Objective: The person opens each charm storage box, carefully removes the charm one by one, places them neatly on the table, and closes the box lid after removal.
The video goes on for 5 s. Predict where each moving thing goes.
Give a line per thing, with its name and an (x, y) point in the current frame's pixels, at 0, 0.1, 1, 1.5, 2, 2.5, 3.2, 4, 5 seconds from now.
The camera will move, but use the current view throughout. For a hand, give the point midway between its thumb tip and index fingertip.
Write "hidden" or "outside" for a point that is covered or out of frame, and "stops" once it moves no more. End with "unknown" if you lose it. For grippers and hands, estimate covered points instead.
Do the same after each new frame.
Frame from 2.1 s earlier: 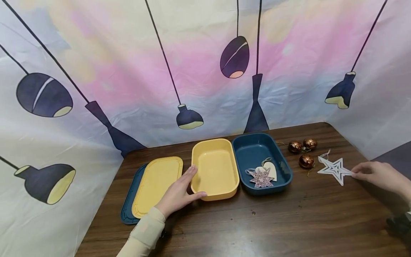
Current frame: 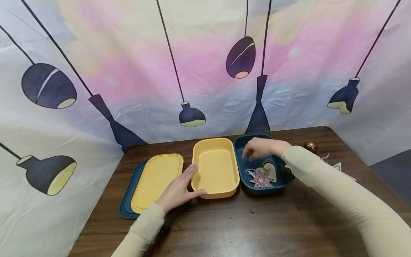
right hand: (241, 160) (241, 163) (246, 171) (249, 166) (256, 167) (259, 169) (259, 169) (259, 171) (259, 173)

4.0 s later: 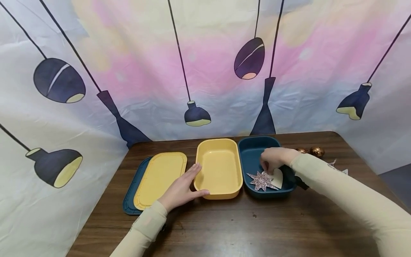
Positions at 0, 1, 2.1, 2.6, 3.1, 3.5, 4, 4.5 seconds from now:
pink glitter star charm: (262, 181) (261, 181) (262, 180) (268, 179) (266, 170) (276, 159) (287, 144) (300, 129)
right hand: (263, 174) (264, 175) (265, 173) (270, 175) (271, 167) (281, 156) (294, 142) (309, 129)

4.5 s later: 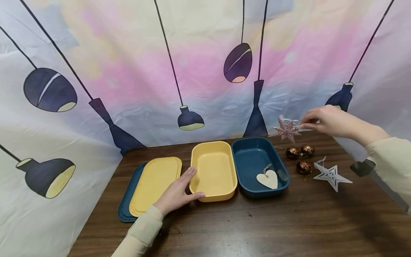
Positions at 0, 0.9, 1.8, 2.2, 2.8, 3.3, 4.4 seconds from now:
pink glitter star charm: (288, 128) (307, 124) (328, 137) (334, 142) (334, 152) (338, 149) (347, 161)
right hand: (296, 128) (321, 123) (344, 134) (350, 142) (348, 151) (353, 150) (364, 163)

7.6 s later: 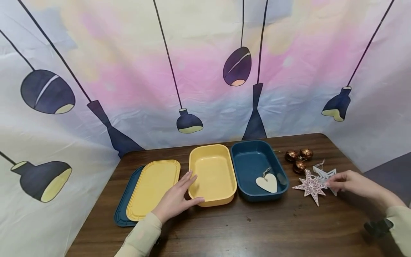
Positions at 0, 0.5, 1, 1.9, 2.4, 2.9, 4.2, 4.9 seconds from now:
right hand: (324, 187) (321, 189) (319, 188) (319, 189) (320, 189) (320, 188) (293, 158) (279, 141)

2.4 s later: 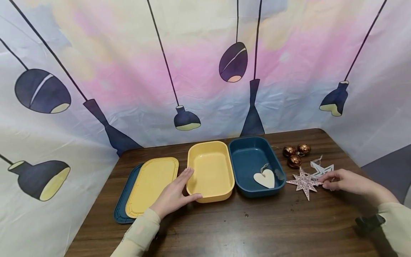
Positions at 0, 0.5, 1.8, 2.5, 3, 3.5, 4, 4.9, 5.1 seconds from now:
pink glitter star charm: (304, 182) (303, 181) (304, 193) stops
right hand: (317, 185) (317, 184) (290, 154) (275, 138) (266, 128) (259, 126) (254, 137) (254, 157) (254, 159)

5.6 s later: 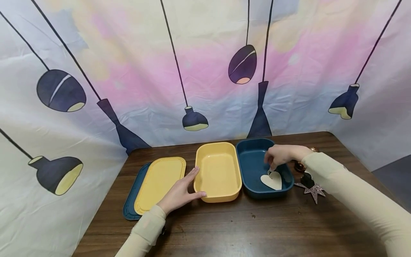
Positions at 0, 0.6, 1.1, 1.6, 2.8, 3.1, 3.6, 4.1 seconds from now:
pale wooden heart charm: (272, 181) (272, 181) (270, 181) (263, 179) (261, 178) (260, 178) (260, 177) (257, 173)
right hand: (262, 168) (263, 175) (262, 178) (255, 175) (255, 175) (256, 180) (256, 182) (254, 177)

